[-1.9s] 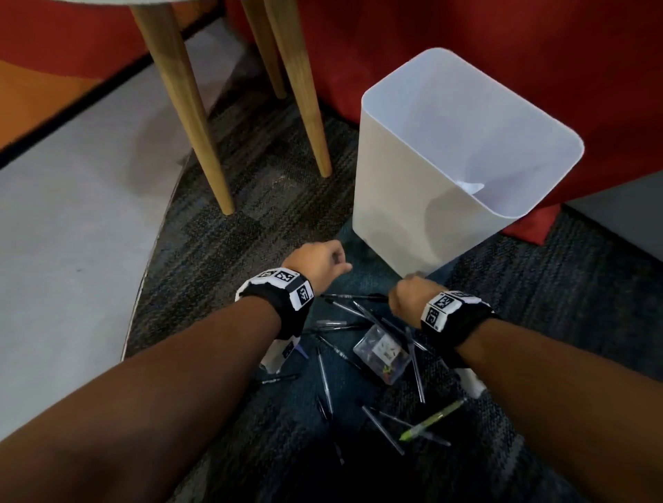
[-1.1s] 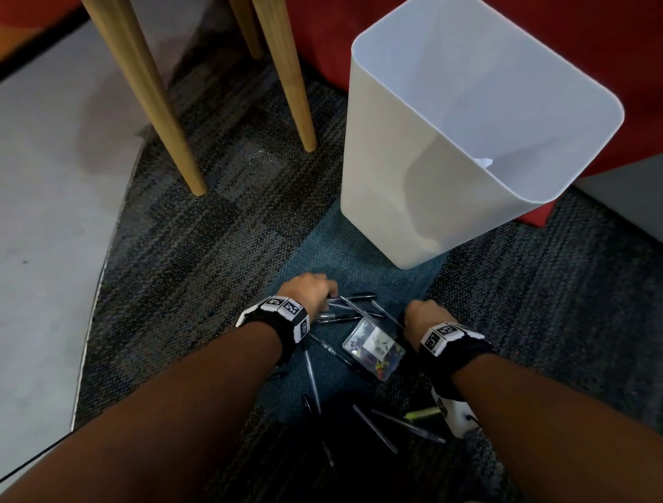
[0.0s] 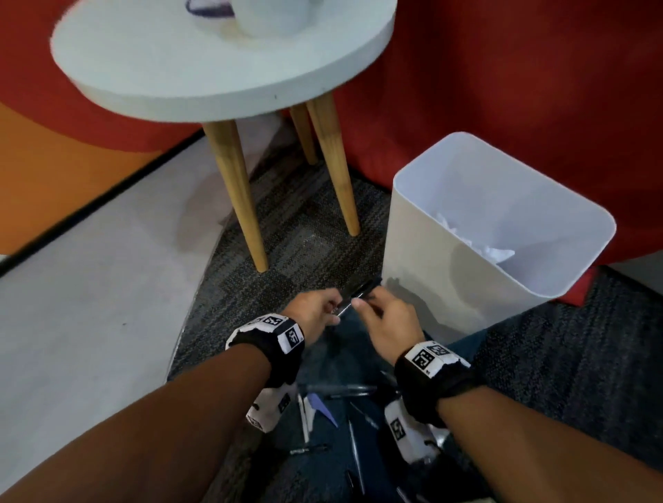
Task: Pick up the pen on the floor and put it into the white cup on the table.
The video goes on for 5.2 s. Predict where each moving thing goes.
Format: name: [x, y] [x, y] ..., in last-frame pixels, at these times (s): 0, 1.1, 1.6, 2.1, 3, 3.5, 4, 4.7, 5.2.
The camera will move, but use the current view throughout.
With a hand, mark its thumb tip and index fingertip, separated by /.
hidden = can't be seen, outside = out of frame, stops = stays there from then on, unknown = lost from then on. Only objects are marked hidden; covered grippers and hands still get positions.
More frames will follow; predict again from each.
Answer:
black-capped ballpoint pen: [359, 297] outside outside hidden hidden hidden hidden hidden hidden
clear pen: [340, 389] [340, 389] [340, 389] [340, 389] [340, 389] [348, 373] [332, 184] outside outside
black pen: [347, 396] [347, 396] [347, 396] [347, 396] [347, 396] [354, 395] [358, 209] outside outside
left hand: [336, 314]/[339, 305] outside outside [332, 61]/[328, 66] [331, 384]/[340, 379] [328, 385]/[335, 372] [346, 227]/[338, 222] outside outside
right hand: [354, 300]/[361, 307] outside outside unknown

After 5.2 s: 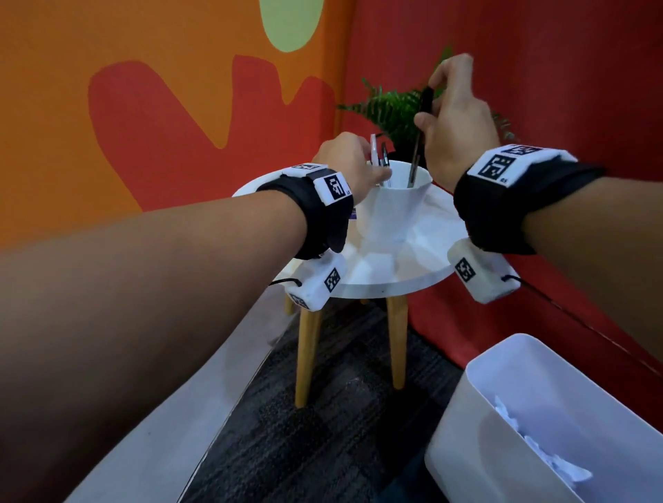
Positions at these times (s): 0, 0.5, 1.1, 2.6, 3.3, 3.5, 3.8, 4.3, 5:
clear ballpoint pen with black tip: outside outside outside [417, 250] [379, 156] hidden hidden hidden hidden
black pen: outside outside outside [475, 293] [415, 119] [402, 144] hidden hidden hidden
left hand: [390, 165]/[373, 169] [440, 281]/[411, 301] outside [423, 264]/[415, 252] [380, 161]/[363, 137] [372, 156]/[364, 134] [393, 243]/[399, 228] outside outside
right hand: [431, 118]/[436, 86] [402, 224]/[399, 209] outside [474, 292]/[467, 271] [409, 126]/[404, 115] [397, 156]/[411, 138] [410, 176]/[404, 177] [445, 458]/[450, 456] outside

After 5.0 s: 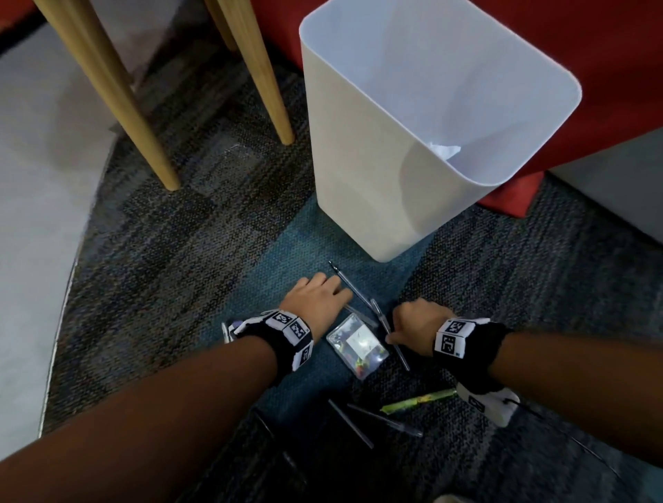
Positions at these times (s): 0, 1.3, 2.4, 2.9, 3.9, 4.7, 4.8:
translucent ballpoint pen: [360, 315] [305, 167] hidden hidden hidden hidden hidden
pair of clear pens: [373, 309] [308, 228] hidden hidden hidden hidden hidden
left hand: [329, 301]/[347, 289] [274, 166]/[280, 156] unknown
right hand: [383, 337]/[408, 335] [299, 253]/[308, 244] unknown

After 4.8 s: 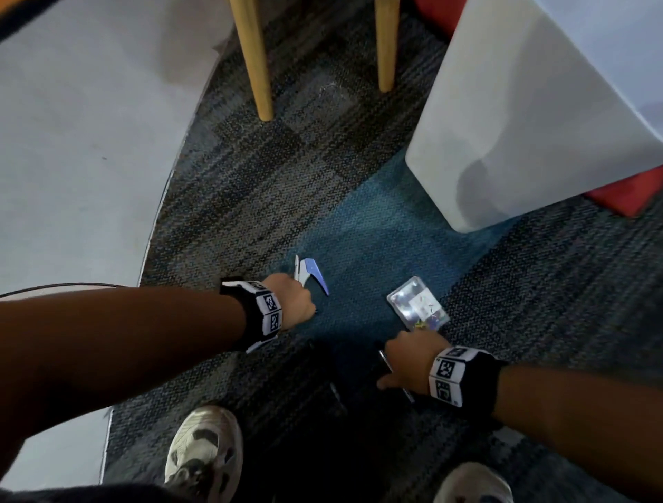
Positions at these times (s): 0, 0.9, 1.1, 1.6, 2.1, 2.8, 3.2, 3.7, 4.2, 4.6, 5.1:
black-capped ballpoint pen: hidden [360, 248] [366, 223] hidden hidden hidden hidden hidden hidden hidden hidden
clear ballpoint pen with black tip: [396, 376] [379, 251] [394, 233] hidden hidden hidden hidden hidden hidden hidden hidden
dark ballpoint pen: [333, 387] [333, 387] [333, 387] [333, 387] [333, 387] [333, 387] [333, 387] [333, 387] [333, 387] [397, 316] outside
yellow-green pen: hidden [493, 368] [493, 368] [493, 368] [493, 368] [493, 368] [493, 368] [493, 368] [472, 374] [468, 344] [457, 131]
left hand: [288, 307]/[288, 308] [365, 236]/[352, 257] [365, 242]/[358, 240] unknown
right hand: [379, 379]/[397, 359] [377, 230]/[375, 256] [383, 227]/[381, 223] outside unknown

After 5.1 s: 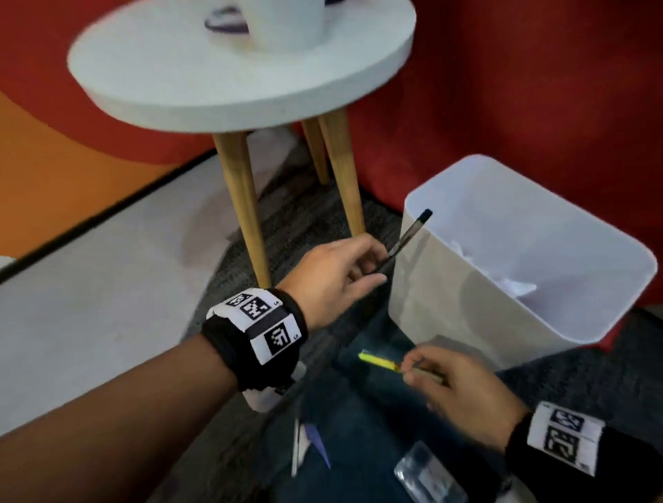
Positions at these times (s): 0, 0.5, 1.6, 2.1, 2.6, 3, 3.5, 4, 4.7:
dark ballpoint pen: [402, 243] outside outside hidden hidden hidden hidden hidden hidden
yellow-green pen: [399, 367] [403, 156] outside hidden hidden hidden hidden hidden outside
clear pen with black end: outside outside outside outside outside outside outside [389, 323] outside
purple and white stapler: [308, 445] [308, 445] [308, 445] [308, 445] [308, 445] [308, 445] [318, 449] [346, 341] [212, 61]
left hand: [383, 277]/[383, 259] outside outside unknown
right hand: [405, 377]/[403, 377] [405, 215]/[395, 200] outside unknown

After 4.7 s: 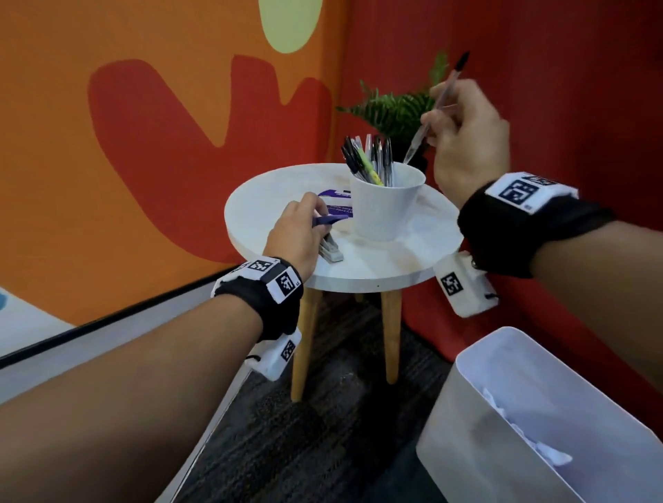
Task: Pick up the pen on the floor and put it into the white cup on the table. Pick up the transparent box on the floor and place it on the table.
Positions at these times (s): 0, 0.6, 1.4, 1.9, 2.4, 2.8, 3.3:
clear pen with black end: [436, 108] [392, 165] hidden hidden hidden hidden hidden
small transparent plastic box: outside outside outside outside [456, 469] [437, 282] [377, 251]
left hand: [327, 222]/[325, 213] [329, 239]/[338, 201] outside outside [426, 466]/[423, 424] [394, 277]/[400, 259] [358, 260]/[358, 225]
right hand: [439, 116]/[430, 98] [398, 157]/[407, 142] outside outside [440, 502]/[450, 452] [409, 307]/[426, 271] [368, 265]/[371, 234]

